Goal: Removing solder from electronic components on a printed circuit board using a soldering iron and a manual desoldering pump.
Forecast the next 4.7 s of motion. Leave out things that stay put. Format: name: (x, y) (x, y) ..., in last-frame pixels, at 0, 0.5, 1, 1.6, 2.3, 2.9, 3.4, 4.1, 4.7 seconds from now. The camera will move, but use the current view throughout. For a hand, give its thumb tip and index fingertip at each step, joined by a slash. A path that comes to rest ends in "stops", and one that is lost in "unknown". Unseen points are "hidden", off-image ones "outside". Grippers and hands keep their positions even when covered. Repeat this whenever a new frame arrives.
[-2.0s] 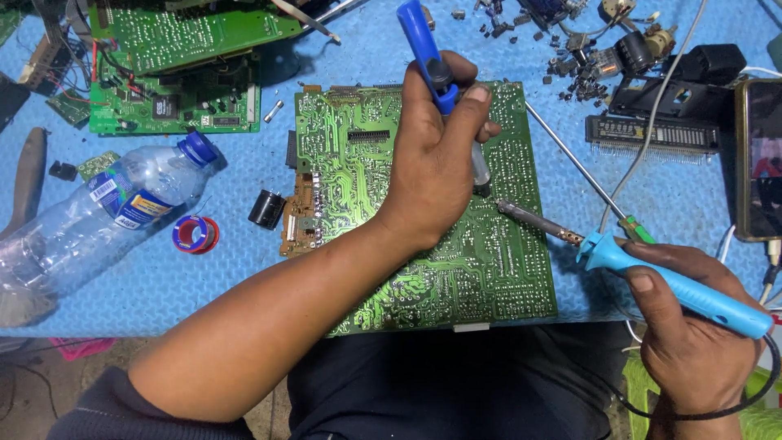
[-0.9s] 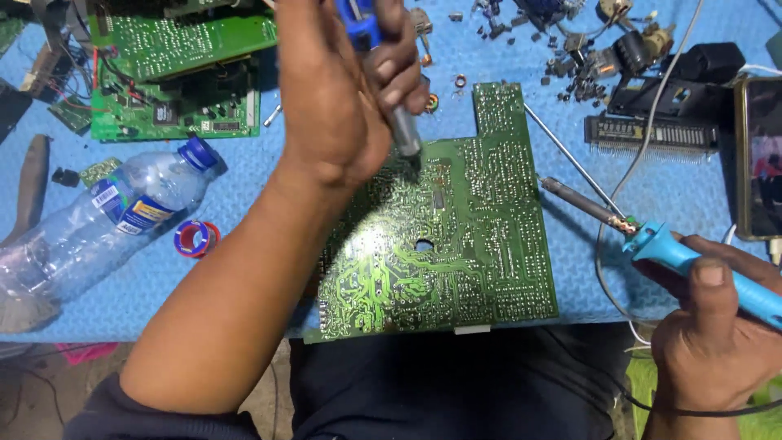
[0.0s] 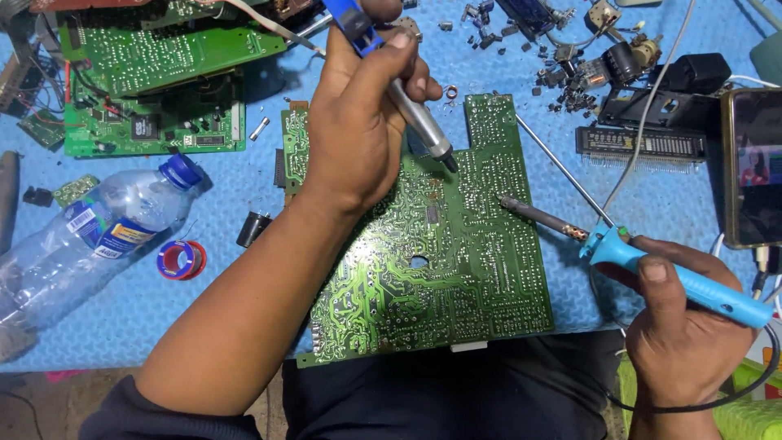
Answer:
blue and silver desoldering pump: (382, 67) (390, 76) (390, 77) (392, 78) (390, 78) (387, 65) (426, 85) (463, 103) (511, 133)
left hand: (404, 43)/(393, 11) (412, 54)/(407, 18) (409, 57)/(401, 28) (414, 60)/(409, 30) (411, 58)/(406, 33) (411, 40)/(399, 19) (457, 66)/(449, 35) (499, 95)/(494, 62) (540, 141)/(549, 113)
right hand: (646, 259)/(651, 246) (652, 259)/(651, 248) (649, 261)/(651, 251) (649, 253)/(647, 243) (655, 246)/(650, 232) (641, 242)/(641, 229) (633, 251)/(639, 234) (631, 256)/(633, 237) (625, 260)/(631, 241)

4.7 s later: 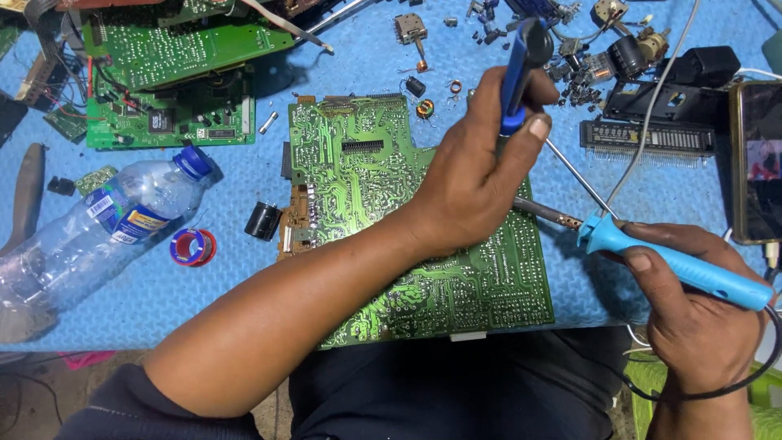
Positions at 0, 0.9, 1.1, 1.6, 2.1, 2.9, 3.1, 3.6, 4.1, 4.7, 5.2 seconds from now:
blue and silver desoldering pump: (512, 119) (314, 83) (323, 75) (319, 86) (340, 101) (335, 96) (338, 88) (460, 80) (469, 91) (445, 81) (310, 86)
soldering iron with light blue handle: (618, 242) (630, 239) (629, 239) (627, 240) (630, 239) (626, 240) (625, 240) (622, 239) (622, 240) (639, 244) (627, 245)
left hand: (541, 125)/(550, 98) (279, 26)/(311, 29) (327, 37)/(323, 21) (326, 53)/(322, 33) (352, 70)/(348, 52) (343, 64)/(342, 46) (350, 57)/(348, 39) (493, 73)/(488, 40) (501, 84)/(498, 57) (494, 72)/(482, 34) (270, 27)/(319, 17)
right hand: (631, 252)/(638, 233) (653, 240)/(651, 230) (652, 242)/(652, 230) (653, 239)/(651, 232) (657, 239)/(652, 230) (641, 250)/(645, 233) (638, 251)/(646, 230) (640, 248)/(645, 228) (636, 250)/(641, 231) (665, 247)/(663, 237) (650, 247)/(652, 237)

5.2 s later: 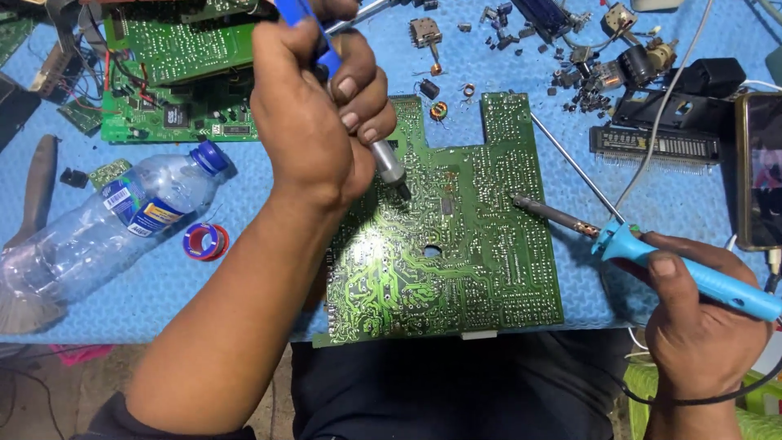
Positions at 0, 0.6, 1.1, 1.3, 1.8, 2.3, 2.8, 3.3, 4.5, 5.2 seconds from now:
blue and silver desoldering pump: (336, 83) (342, 75) (368, 81) (384, 82) (431, 81) (471, 81) (494, 97) (512, 105) (365, 68) (413, 68)
soldering iron with light blue handle: (634, 248) (630, 249) (624, 256) stops
left hand: (301, 25)/(349, 17) (351, 49)/(347, 31) (388, 65)/(377, 37) (407, 67)/(396, 35) (461, 67)/(458, 39) (507, 73)/(503, 39) (528, 91)/(529, 58) (550, 106)/(562, 53) (377, 43)/(366, 8) (435, 59)/(428, 12)
right hand: (657, 250)/(658, 241) (655, 253)/(654, 242) (637, 266)/(639, 251) (635, 268)/(640, 252) (633, 274)/(645, 252) (632, 277)/(642, 252) (630, 275)/(641, 252) (645, 274)/(648, 259) (655, 267)/(652, 255) (638, 275)/(647, 249)

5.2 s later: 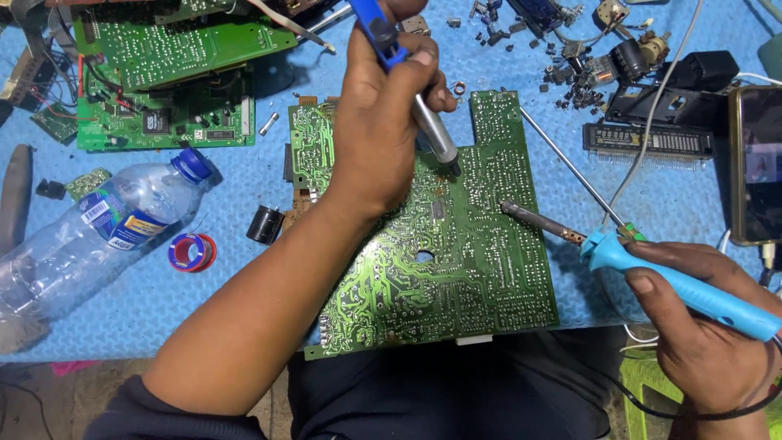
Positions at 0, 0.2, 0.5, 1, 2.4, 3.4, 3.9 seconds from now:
blue and silver desoldering pump: (401, 68) (428, 76) (470, 98) (483, 107) (342, 77) (362, 76) (464, 84)
left hand: (424, 60)/(415, 10) (463, 62)/(456, 15) (511, 85)/(503, 51) (521, 98)/(518, 63) (331, 25)/(358, 27) (373, 30)/(374, 33) (506, 70)/(497, 27)
right hand: (634, 275)/(642, 248) (633, 273)/(638, 248) (634, 275)/(638, 250) (633, 276)/(639, 249) (651, 269)/(655, 255) (638, 277)/(641, 257) (632, 275)/(639, 257)

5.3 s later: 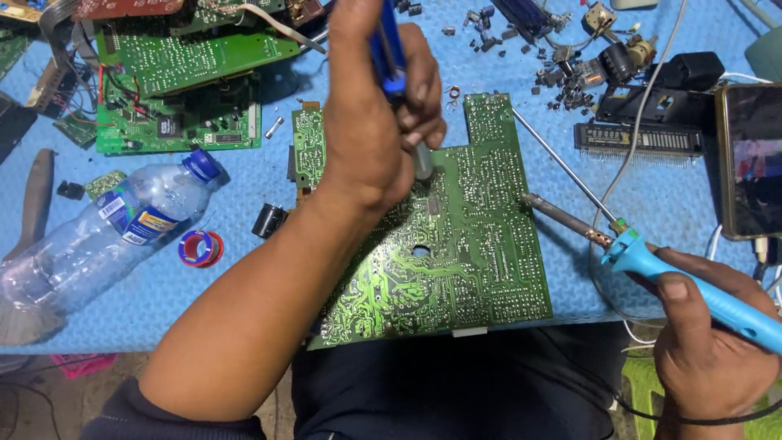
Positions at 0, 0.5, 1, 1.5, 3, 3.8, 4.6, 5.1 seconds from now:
blue and silver desoldering pump: (395, 83) (394, 80) (392, 77) (433, 83) (352, 72) (358, 86) (367, 90) (371, 89)
soldering iron with light blue handle: (643, 260) (618, 255) (611, 255) (608, 254) (617, 259) (618, 257) (609, 261) (617, 252)
left hand: outside/(413, 92) (414, 42)/(402, 10) (421, 56)/(403, 21) (467, 66)/(454, 28) (359, 37)/(354, 13) (371, 58)/(368, 31) (379, 64)/(378, 35) (388, 65)/(384, 38)
right hand: (666, 272)/(669, 259) (636, 263)/(638, 249) (626, 260)/(628, 246) (621, 269)/(629, 247) (637, 270)/(646, 253) (639, 263)/(644, 251) (626, 275)/(630, 254) (635, 259)/(638, 245)

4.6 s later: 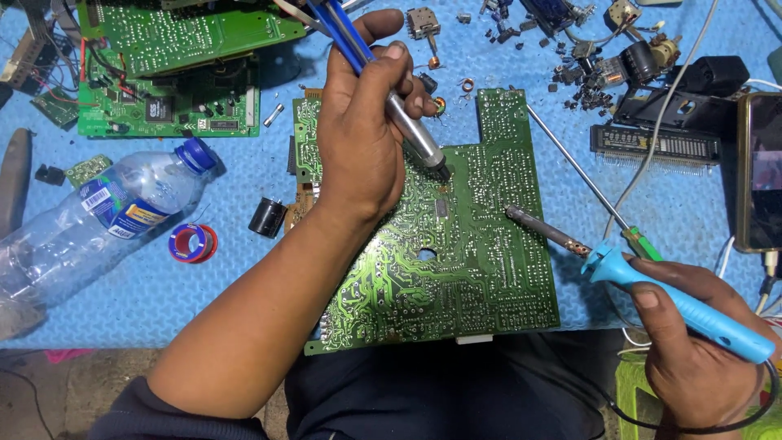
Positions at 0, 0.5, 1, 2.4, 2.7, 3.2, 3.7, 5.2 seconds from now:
blue and silver desoldering pump: (380, 83) (384, 82) (392, 79) (519, 139) (441, 83) (403, 75) (427, 70) (525, 106)
soldering iron with light blue handle: (622, 271) (630, 262) (631, 255) (617, 268) (671, 263) (634, 262) stops
left hand: (395, 55)/(394, 21) (405, 57)/(401, 25) (418, 52)/(414, 20) (550, 143)/(566, 112) outside/(470, 81) (411, 21)/outside (461, 36)/(433, 22) (567, 114)/(577, 43)
right hand: (641, 287)/(644, 264) (649, 269)/(651, 254) (650, 260)/(652, 247) (631, 279)/(631, 258) (707, 276)/(693, 259) (658, 266)/(654, 252) (650, 267)/(650, 255) (654, 270)/(651, 261)

